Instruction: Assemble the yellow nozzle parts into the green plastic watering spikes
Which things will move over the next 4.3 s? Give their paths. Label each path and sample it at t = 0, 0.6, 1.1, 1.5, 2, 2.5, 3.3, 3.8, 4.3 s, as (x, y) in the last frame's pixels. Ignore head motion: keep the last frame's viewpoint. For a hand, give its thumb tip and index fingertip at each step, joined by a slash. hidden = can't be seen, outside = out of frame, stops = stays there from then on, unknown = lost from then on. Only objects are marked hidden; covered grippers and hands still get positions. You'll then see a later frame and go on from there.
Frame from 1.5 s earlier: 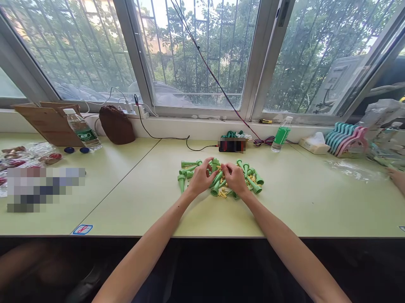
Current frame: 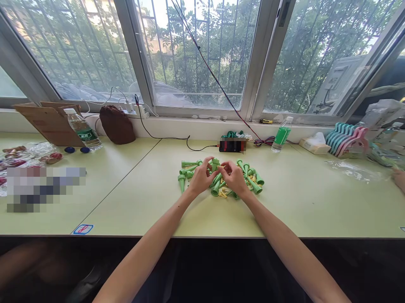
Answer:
green plastic watering spike: (213, 165) (214, 166) (213, 166) (213, 168) (214, 170) (214, 172) (214, 173) stops
left hand: (219, 170)/(216, 160) (219, 170)/(215, 159) (220, 169)/(216, 161) (218, 167)/(217, 164) (218, 167)/(219, 167) (220, 168)/(220, 168) stops
right hand: (218, 166)/(220, 168) (219, 166)/(220, 170) (219, 166)/(225, 177) (218, 168)/(220, 176) (216, 169)/(218, 177) (218, 169)/(218, 169) (217, 170)/(220, 174) (217, 171)/(214, 169) (218, 170)/(217, 172)

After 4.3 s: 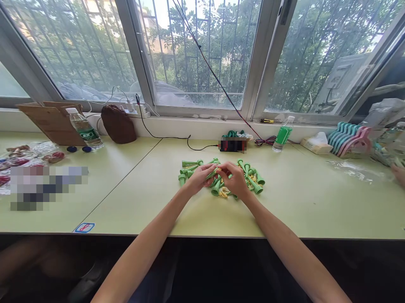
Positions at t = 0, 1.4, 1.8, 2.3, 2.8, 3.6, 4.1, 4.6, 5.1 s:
green plastic watering spike: (212, 174) (213, 174) (213, 174) (213, 174) (213, 169) (214, 163) (215, 164) (216, 165) (238, 157)
left hand: (219, 165)/(221, 170) (220, 168)/(223, 169) (220, 169)/(222, 169) (220, 170)/(223, 171) (219, 167)/(218, 163) (221, 168)/(217, 159) (221, 170)/(218, 162) (212, 160)/(208, 164) (216, 164)/(213, 168)
right hand: (218, 170)/(217, 171) (218, 170)/(218, 172) (219, 170)/(220, 173) (218, 170)/(223, 175) (218, 169)/(221, 172) (223, 163)/(223, 166) (222, 164)/(223, 168) (216, 171)/(216, 162) (240, 156)/(239, 158)

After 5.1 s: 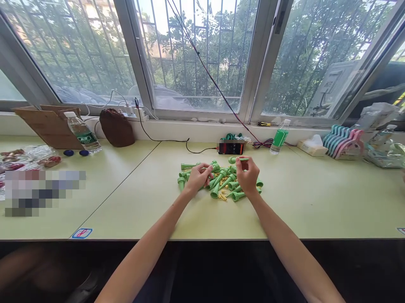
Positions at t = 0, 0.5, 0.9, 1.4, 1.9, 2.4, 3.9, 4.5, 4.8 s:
green plastic watering spike: (237, 160) (265, 163) (262, 163) (260, 166) stops
left hand: (215, 167)/(213, 171) (216, 168)/(214, 174) (216, 167)/(214, 174) (215, 167)/(214, 175) (216, 167)/(215, 175) (216, 167)/(215, 175) (222, 177)/(216, 179) (218, 171)/(214, 172) (218, 170)/(214, 172)
right hand: (238, 159)/(238, 160) (261, 161)/(259, 163) (257, 162)/(256, 164) (256, 173)/(264, 165) (255, 178)/(259, 170) (257, 174)/(260, 166) (224, 167)/(223, 161) (222, 179)/(222, 179) (222, 182)/(222, 182)

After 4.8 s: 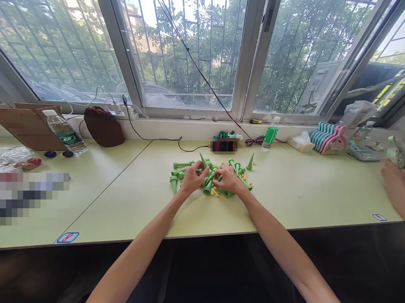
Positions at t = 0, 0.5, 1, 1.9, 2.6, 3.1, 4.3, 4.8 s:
right hand: (215, 180)/(215, 180) (214, 180)/(216, 181) (214, 179)/(216, 181) (215, 169)/(215, 170) (216, 165)/(212, 168) stops

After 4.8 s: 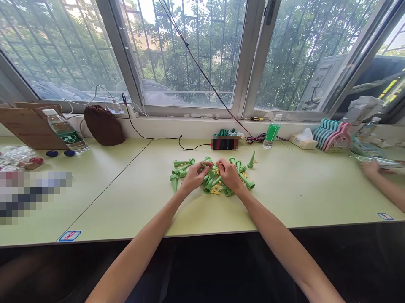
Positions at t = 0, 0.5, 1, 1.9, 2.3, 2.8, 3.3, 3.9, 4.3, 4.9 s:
left hand: (211, 168)/(213, 166) (212, 170)/(214, 168) (208, 166)/(210, 165) (206, 164)/(207, 163) (208, 165)/(210, 164) (209, 167)/(212, 167) (214, 170)/(215, 165) (206, 160)/(207, 162) (210, 165)/(206, 161) (212, 168)/(210, 162)
right hand: (217, 163)/(215, 168) (217, 163)/(215, 168) (215, 164)/(213, 168) (210, 172)/(211, 169) (211, 170)/(212, 171) (213, 167)/(214, 173) (215, 164)/(215, 169) stops

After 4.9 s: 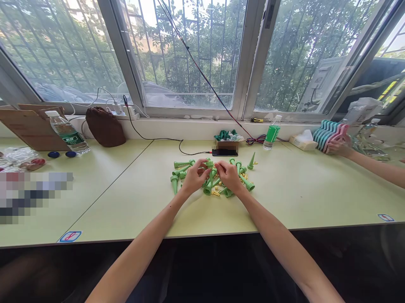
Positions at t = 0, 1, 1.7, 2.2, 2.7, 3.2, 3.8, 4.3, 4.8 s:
left hand: (212, 169)/(210, 163) (210, 167)/(208, 163) (208, 162)/(209, 176) (207, 161)/(210, 178) (208, 161)/(211, 178) (211, 166)/(208, 175) (214, 172)/(214, 165) (207, 162)/(209, 180) (215, 170)/(212, 179)

